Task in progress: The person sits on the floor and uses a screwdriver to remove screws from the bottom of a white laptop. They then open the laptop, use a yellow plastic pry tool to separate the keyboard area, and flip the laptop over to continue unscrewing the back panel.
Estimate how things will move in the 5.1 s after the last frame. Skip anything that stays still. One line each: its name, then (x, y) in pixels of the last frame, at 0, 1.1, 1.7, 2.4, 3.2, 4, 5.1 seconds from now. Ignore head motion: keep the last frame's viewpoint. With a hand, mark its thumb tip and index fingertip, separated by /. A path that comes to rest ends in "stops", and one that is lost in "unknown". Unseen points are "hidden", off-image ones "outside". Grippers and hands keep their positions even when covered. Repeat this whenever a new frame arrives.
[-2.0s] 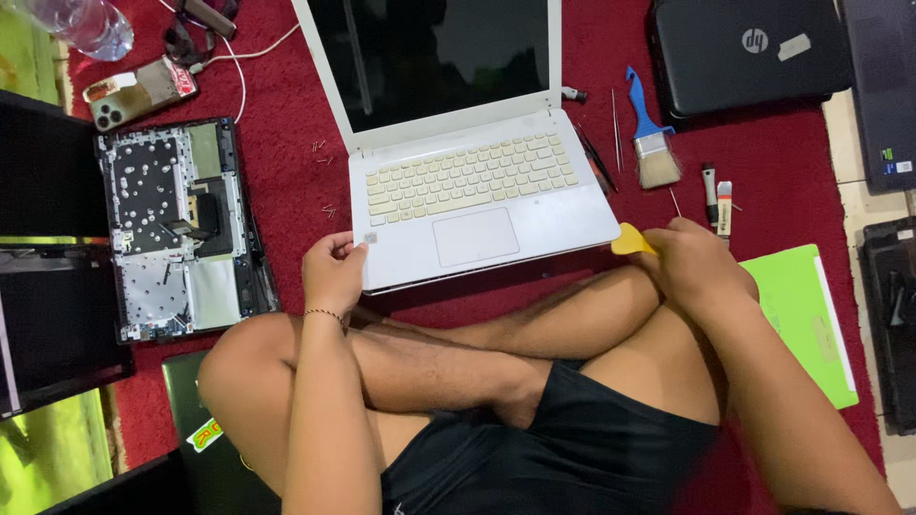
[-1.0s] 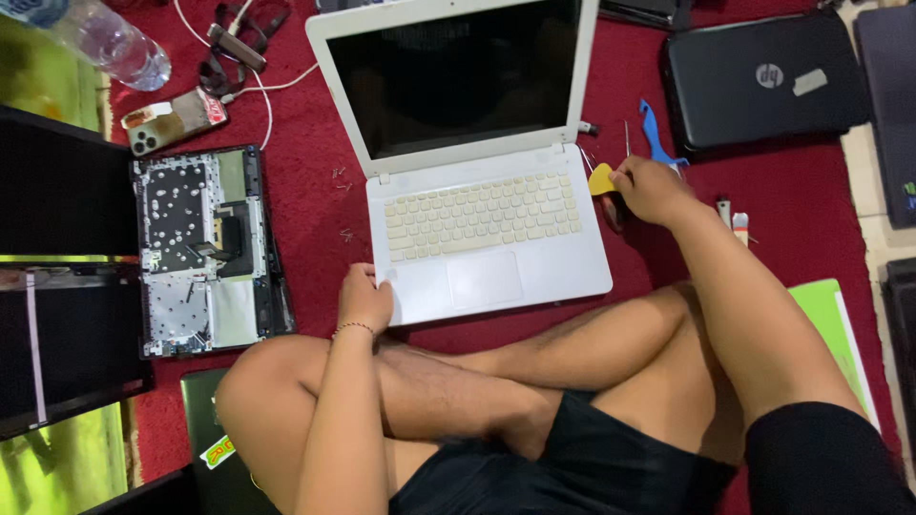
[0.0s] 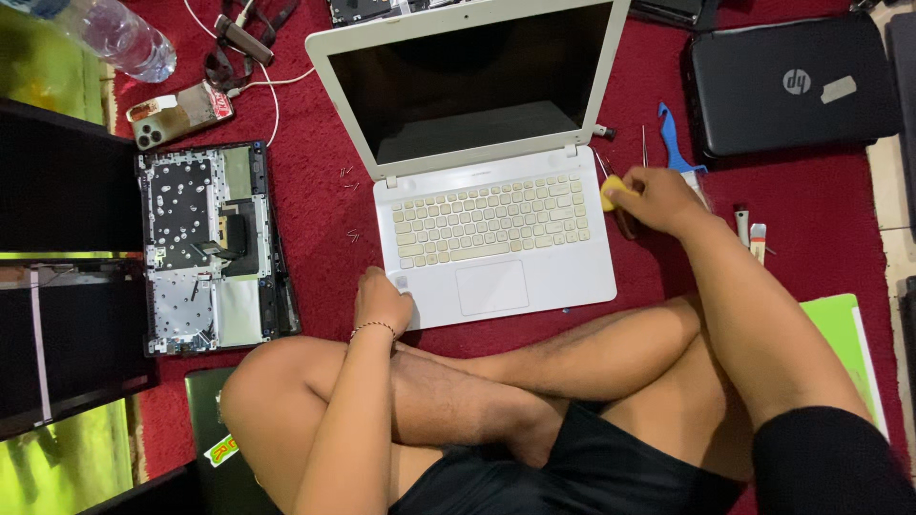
white keyboard top panel: (494, 239) (488, 235) (466, 241) (536, 219) (582, 226) (560, 222) (535, 214)
yellow plastic pry tool: (615, 192) (474, 169) (643, 223) (617, 345) (632, 345) (617, 345) (593, 337)
left hand: (402, 295)/(382, 281) (398, 277)/(379, 274) (414, 285)/(418, 278) (511, 388)/(512, 287) (418, 305)/(430, 239) (420, 307)/(433, 242) (413, 272)/(431, 255)
right hand: (612, 192)/(626, 193) (483, 175)/(493, 174) (613, 225)/(624, 251) (579, 326)/(578, 258) (582, 316)/(599, 304) (576, 311)/(599, 331) (539, 305)/(587, 334)

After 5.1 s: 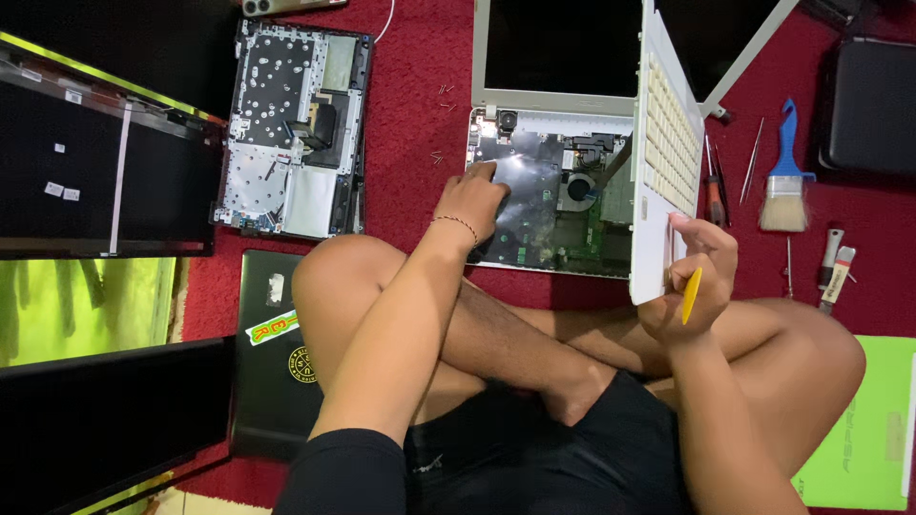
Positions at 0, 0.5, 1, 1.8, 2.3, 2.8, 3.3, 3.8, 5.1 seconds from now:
white keyboard top panel: (667, 157) (660, 158) (588, 179) (583, 194) stops
yellow plastic pry tool: (691, 295) (686, 293) (561, 263) (534, 263) (525, 268) (512, 271) (513, 259) (559, 149) (686, 203)
left hand: (487, 207)/(507, 195) (483, 202)/(495, 185) (481, 147)/(486, 136) (470, 186)/(470, 176) (473, 184)/(467, 169) (473, 186)/(470, 169) (509, 187)/(494, 140) (507, 189)/(491, 135) (480, 240)/(470, 201)
right hand: (643, 252)/(682, 293) (633, 260)/(675, 291) (542, 257)/(567, 255) (535, 276)/(543, 257) (530, 279)/(535, 257) (522, 269)/(527, 255) (523, 266)/(528, 250) (559, 171)/(558, 133) (678, 221)/(679, 205)

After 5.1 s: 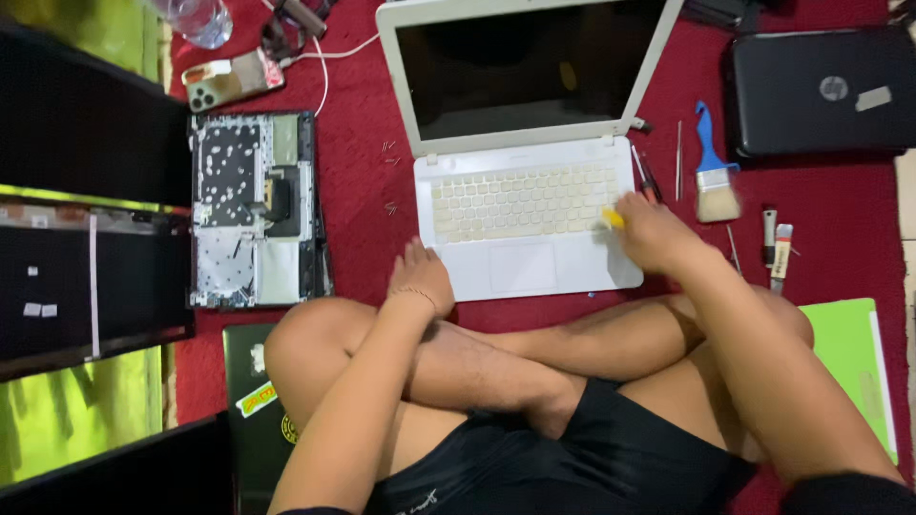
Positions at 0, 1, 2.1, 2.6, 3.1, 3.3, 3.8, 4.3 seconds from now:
white ASUS laptop: (524, 157) (524, 157) (522, 154) (532, 210) (531, 219) (534, 210) (623, 115) (523, 215)
yellow plastic pry tool: (614, 217) (543, 328) (631, 261) stops
left hand: (439, 280)/(425, 244) (483, 326)/(480, 299) (451, 245)/(431, 203) (391, 209)/(397, 199) (440, 225)/(422, 233) (439, 215)/(425, 233) (473, 207)/(479, 248) (439, 214)/(407, 211)
right hand: (620, 229)/(619, 214) (559, 344)/(561, 302) unknown

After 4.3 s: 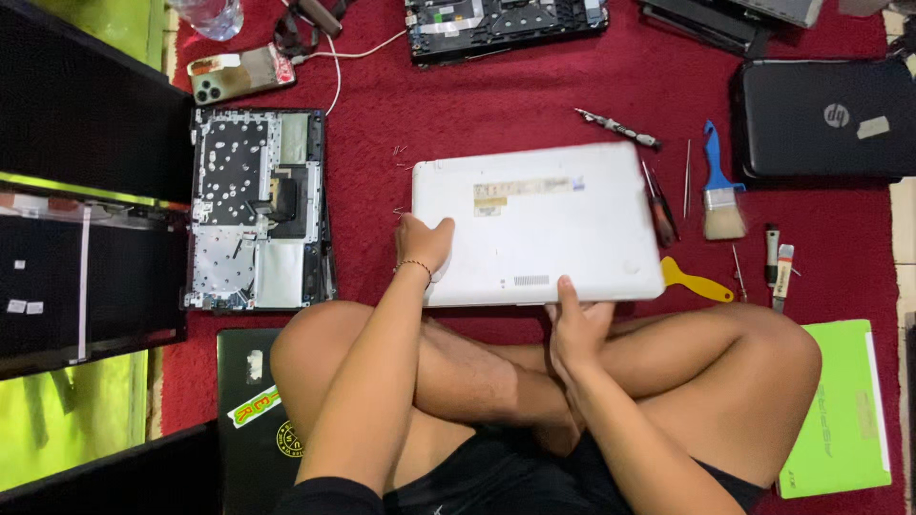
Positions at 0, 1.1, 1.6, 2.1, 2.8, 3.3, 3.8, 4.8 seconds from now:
grey and black precision screwdriver: (620, 129) (623, 127) (570, 131) (602, 157) (776, 261) (685, 152) (608, 124) (611, 129)
small metal screw: hidden hidden hidden hidden hidden (523, 184) (522, 136) (526, 149)
left hand: (453, 221)/(418, 216) (385, 206)/(376, 195) (392, 216)/(395, 211) (398, 218)/(396, 217) (477, 217)/(481, 172) (520, 157)/(515, 159) (508, 128)/(503, 120) (519, 148)/(517, 138)
right hand: (559, 268)/(599, 265) (645, 143)/(647, 135) (574, 148)/(593, 157) (626, 172)/(627, 183) (768, 238)/(783, 208) (666, 137)/(709, 128) (612, 144)/(637, 137) (617, 151)/(650, 143)

